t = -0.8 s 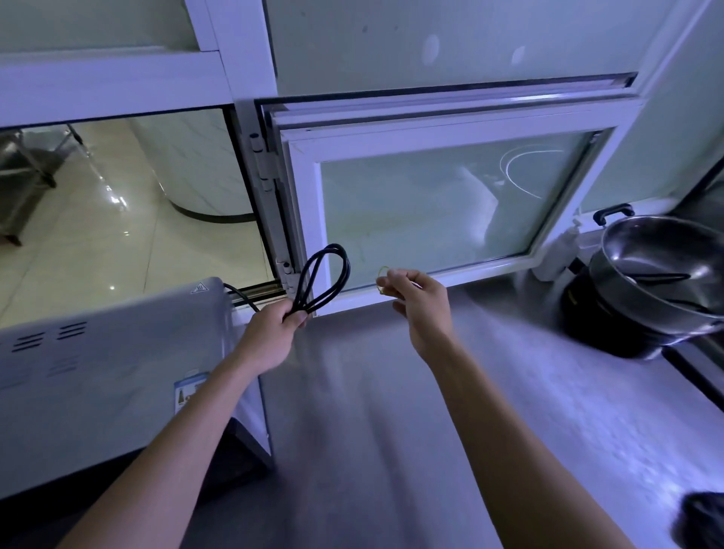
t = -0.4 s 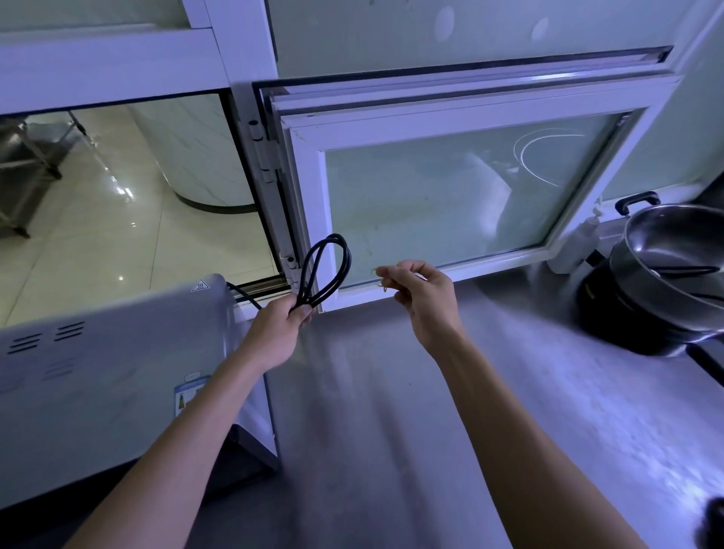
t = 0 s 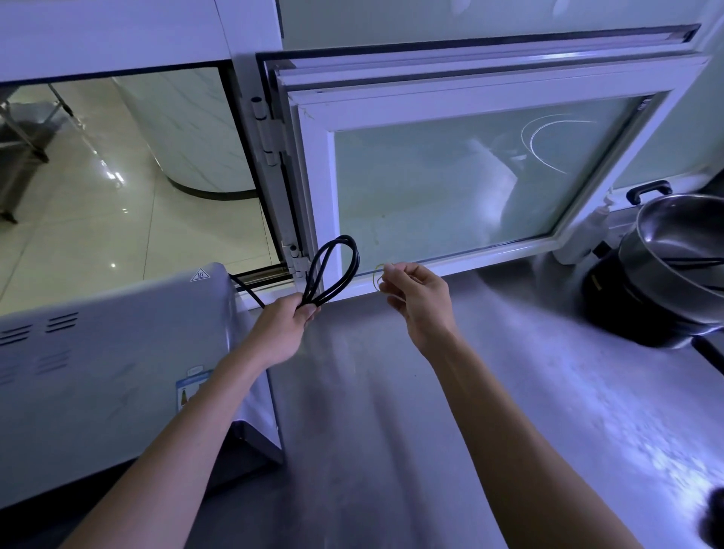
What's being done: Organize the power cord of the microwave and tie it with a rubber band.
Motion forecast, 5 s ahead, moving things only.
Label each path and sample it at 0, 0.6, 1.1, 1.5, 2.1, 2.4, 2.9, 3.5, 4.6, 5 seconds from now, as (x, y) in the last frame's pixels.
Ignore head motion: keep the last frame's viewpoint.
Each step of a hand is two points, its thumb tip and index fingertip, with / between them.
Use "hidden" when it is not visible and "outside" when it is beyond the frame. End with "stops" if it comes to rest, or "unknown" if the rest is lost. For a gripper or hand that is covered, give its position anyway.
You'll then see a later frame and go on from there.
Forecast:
black power cord: (320, 281) (317, 285) (319, 287) (317, 288) (320, 286) (323, 282) (320, 272) (312, 267) (299, 266) (301, 265)
yellow rubber band: (380, 277) (380, 284) (370, 281) (358, 268) (333, 255) (325, 265) (318, 274) (304, 285) (314, 305) (311, 285)
left hand: (309, 301)/(312, 319) (306, 305)/(307, 324) (307, 307)/(307, 324) (300, 304)/(302, 321) (308, 303)/(310, 316) (307, 300)/(306, 315) (301, 293)/(303, 309) (297, 288)/(300, 305) (288, 285)/(297, 300) (291, 283)/(298, 298)
right hand: (384, 268)/(393, 276) (384, 275)/(376, 290) (370, 295)/(368, 272) (351, 282)/(362, 250) (324, 273)/(333, 255) (319, 278)/(326, 266) (313, 278)/(316, 261) (308, 293)/(307, 286) (328, 316)/(323, 336) (363, 288)/(333, 286)

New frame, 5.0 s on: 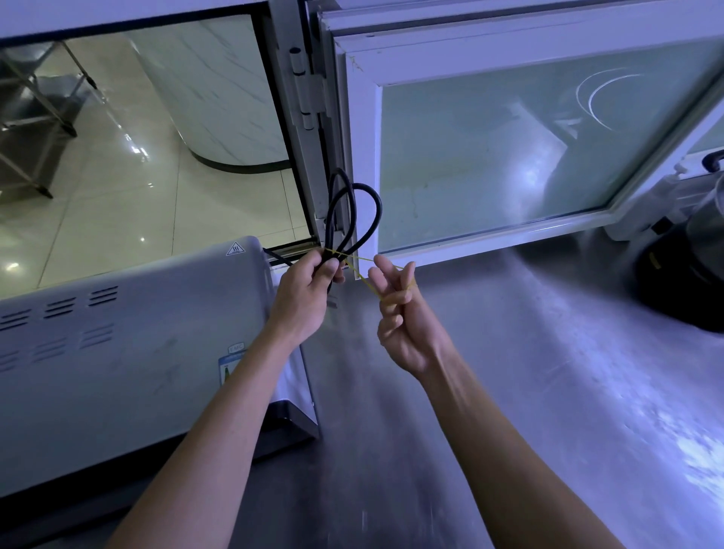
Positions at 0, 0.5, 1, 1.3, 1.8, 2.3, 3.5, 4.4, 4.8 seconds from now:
black power cord: (340, 240) (353, 245) (362, 247) (375, 261) (371, 260) (366, 261) (379, 308) (367, 307) (367, 302)
yellow rubber band: (353, 261) (360, 262) (391, 264) (401, 261) (405, 262) (389, 267) (373, 309) (372, 307) (366, 302)
left hand: (330, 259)/(337, 275) (339, 266)/(345, 280) (346, 267)/(352, 276) (354, 278)/(364, 278) (350, 282)/(353, 295) (349, 282)/(354, 294) (358, 306)/(359, 304) (359, 303)/(358, 304) (359, 299)/(355, 301)
right hand: (409, 265)/(376, 263) (417, 256)/(389, 253) (422, 241)/(386, 242) (427, 228)/(390, 252) (426, 227)/(398, 252) (411, 240)/(387, 257) (405, 280)/(415, 297) (381, 304)/(380, 303) (372, 303)/(387, 304)

